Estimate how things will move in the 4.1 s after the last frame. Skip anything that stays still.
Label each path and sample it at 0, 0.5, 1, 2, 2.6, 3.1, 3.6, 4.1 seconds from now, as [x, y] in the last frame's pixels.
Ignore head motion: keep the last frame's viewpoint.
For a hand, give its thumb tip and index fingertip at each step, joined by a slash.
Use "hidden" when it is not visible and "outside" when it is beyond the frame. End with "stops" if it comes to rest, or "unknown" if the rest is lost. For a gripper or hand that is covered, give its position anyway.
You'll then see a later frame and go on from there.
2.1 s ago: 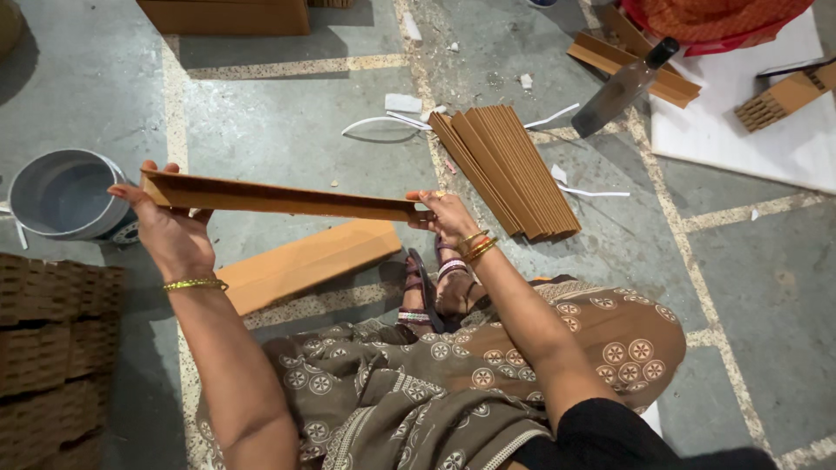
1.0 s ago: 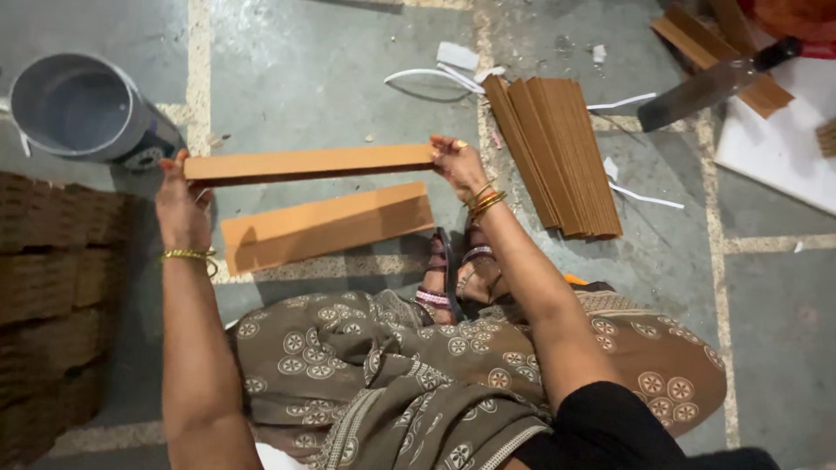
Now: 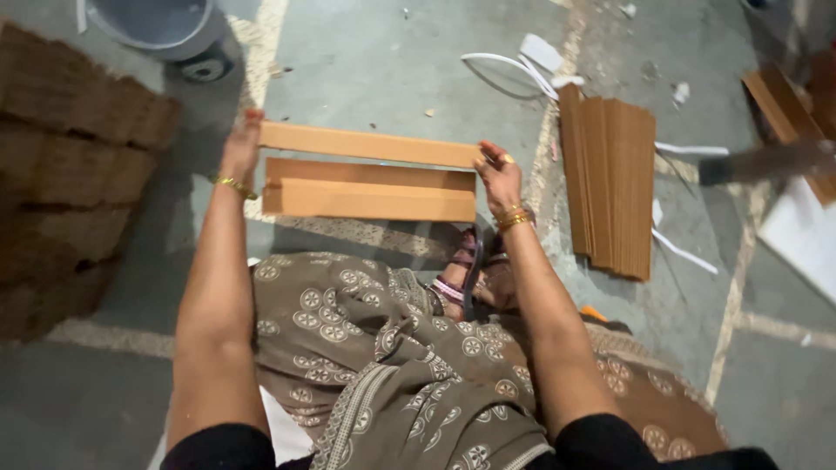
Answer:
long brown cardboard angle strip: [370, 145] [378, 155] [379, 164] [357, 173] [354, 172] [358, 189] [346, 180] [355, 173]
brown honeycomb cardboard block: [370, 193] [370, 193] [370, 193] [359, 202] [352, 198] [352, 212] [338, 203] [345, 195]
left hand: [254, 112]/[263, 115] [269, 124]/[272, 131] [285, 142]/[286, 141] [300, 200]/[326, 149] [295, 202]/[305, 149] [303, 203]/[310, 162] [293, 209]/[296, 155] [303, 208]/[305, 146]
right hand: [478, 163]/[483, 144] [481, 168]/[486, 149] [476, 172]/[478, 156] [444, 218]/[432, 165] [424, 191]/[423, 160] [420, 203]/[423, 176] [409, 195]/[411, 167] [416, 186]/[417, 156]

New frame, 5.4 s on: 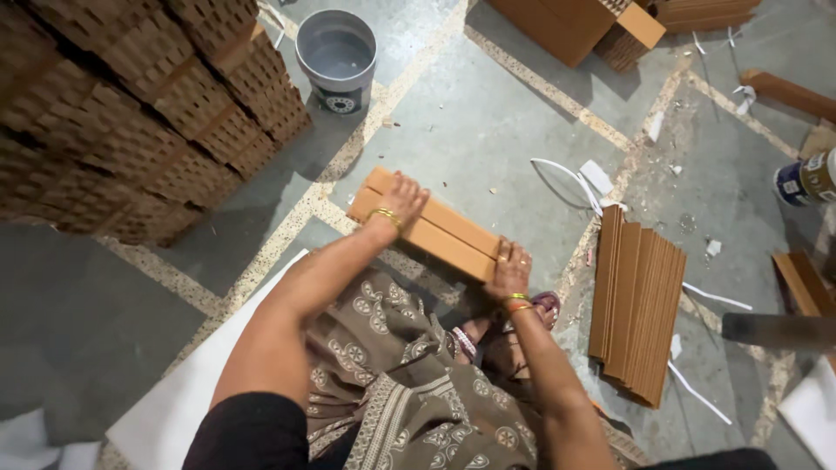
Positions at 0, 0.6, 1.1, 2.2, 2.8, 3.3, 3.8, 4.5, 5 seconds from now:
long brown cardboard angle strip: [447, 217] hidden hidden [458, 230] [462, 233] [469, 230] [479, 232] [481, 247] [483, 248]
brown honeycomb cardboard block: [436, 236] [518, 223] [525, 210] [450, 249] [457, 251] [462, 245] [472, 248] [473, 265] [474, 267]
left hand: [413, 210]/[427, 185] [524, 307]/[557, 266] [539, 288]/[563, 250] [414, 252]/[444, 209] [423, 263]/[445, 213] [393, 251]/[419, 198] [409, 244]/[433, 200] [402, 266]/[428, 214] [402, 270]/[428, 215]
right hand: [489, 276]/[504, 236] [458, 275]/[490, 242] [456, 274]/[488, 241] [505, 268]/[511, 233] [495, 266]/[496, 232] [523, 287]/[533, 235] [535, 280]/[539, 237] [717, 355]/[772, 339] outside

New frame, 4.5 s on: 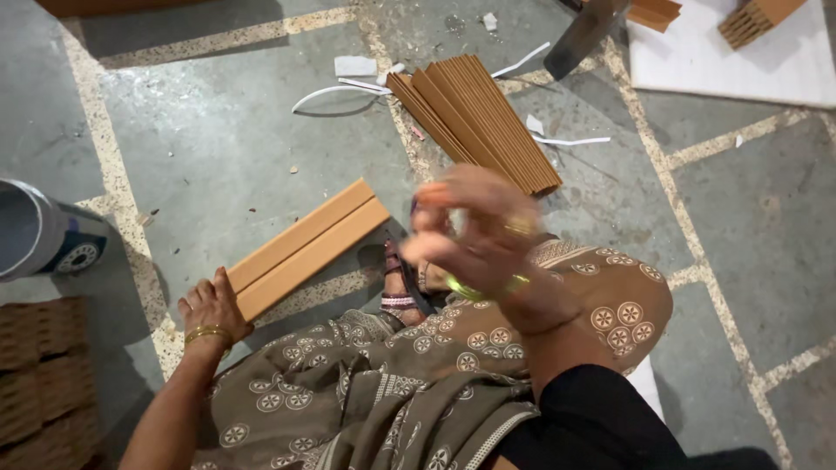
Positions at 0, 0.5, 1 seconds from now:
right hand: [407, 254]/[420, 204] [580, 408]/[658, 376] [582, 424]/[603, 419]

